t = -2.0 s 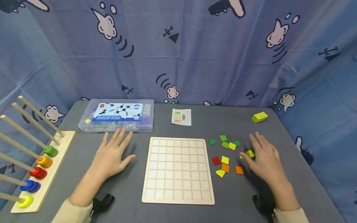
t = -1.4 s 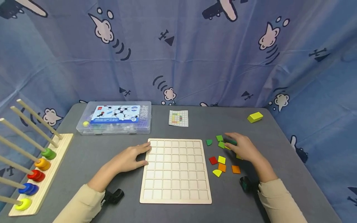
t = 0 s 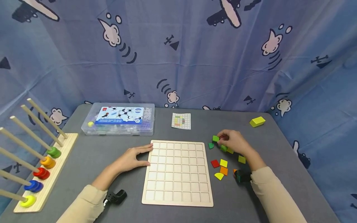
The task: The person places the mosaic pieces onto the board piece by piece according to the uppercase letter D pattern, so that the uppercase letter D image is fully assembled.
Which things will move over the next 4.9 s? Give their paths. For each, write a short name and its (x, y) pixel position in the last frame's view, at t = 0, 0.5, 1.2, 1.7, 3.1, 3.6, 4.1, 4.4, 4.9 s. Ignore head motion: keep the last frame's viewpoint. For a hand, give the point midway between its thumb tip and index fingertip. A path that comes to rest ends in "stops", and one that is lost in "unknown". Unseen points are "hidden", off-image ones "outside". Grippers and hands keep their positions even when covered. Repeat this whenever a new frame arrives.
light green square tile: (216, 139) (200, 143) (170, 147) (162, 151) stops
right hand: (223, 140) (207, 144) (177, 147) (170, 151) (172, 149) (192, 143) (220, 139) (227, 142) (229, 147)

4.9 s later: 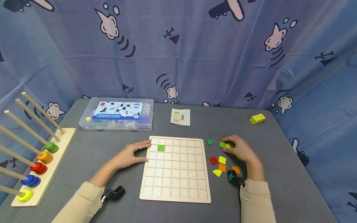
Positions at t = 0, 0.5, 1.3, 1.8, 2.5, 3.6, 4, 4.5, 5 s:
light green square tile: (223, 144) (223, 143) (205, 137) (183, 141) (169, 147) stops
right hand: (228, 144) (229, 143) (210, 137) (188, 141) (174, 146) (175, 147) (188, 142) (220, 140) (244, 144)

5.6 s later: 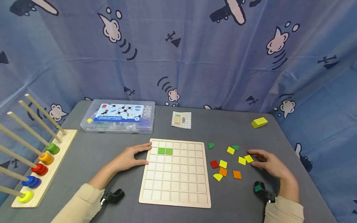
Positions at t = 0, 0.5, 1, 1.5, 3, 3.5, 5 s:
yellow square tile: (249, 159) (249, 159) (249, 157) (250, 152) (189, 147) (177, 149) (176, 152)
right hand: (253, 156) (254, 158) (255, 157) (255, 153) (196, 148) (183, 150) (186, 149)

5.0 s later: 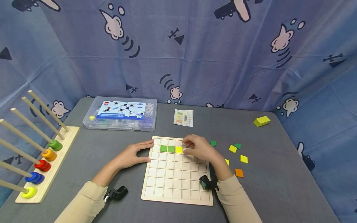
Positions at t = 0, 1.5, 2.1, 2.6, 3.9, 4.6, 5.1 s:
dark green quarter-circle tile: (238, 146) (238, 146) (238, 146) (238, 146) (229, 144) (201, 147) (185, 154)
right hand: (189, 147) (238, 139) (243, 142) (243, 145) (235, 142) (207, 145) (190, 151)

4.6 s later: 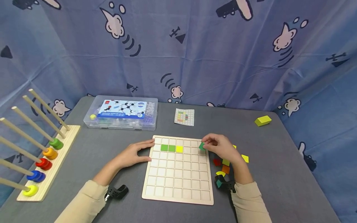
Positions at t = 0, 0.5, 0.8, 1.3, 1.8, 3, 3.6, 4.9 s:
dark green quarter-circle tile: (202, 146) (186, 153) (186, 154) (187, 157) stops
red square tile: (217, 162) (217, 162) (217, 162) (217, 162) (217, 162) (217, 162) (217, 162) (200, 163)
right hand: (208, 145) (191, 150) (191, 151) (192, 155) (192, 155) (214, 154) (222, 161) (206, 163)

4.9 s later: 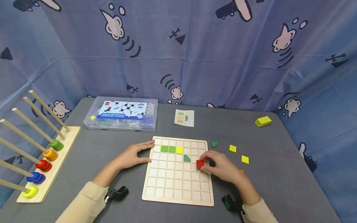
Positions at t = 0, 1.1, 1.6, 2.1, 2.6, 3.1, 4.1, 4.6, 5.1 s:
red square tile: (200, 164) (187, 165) stops
right hand: (206, 164) (193, 167) (195, 167) (210, 163) (232, 166) (233, 169) (229, 154) (220, 144) (220, 144)

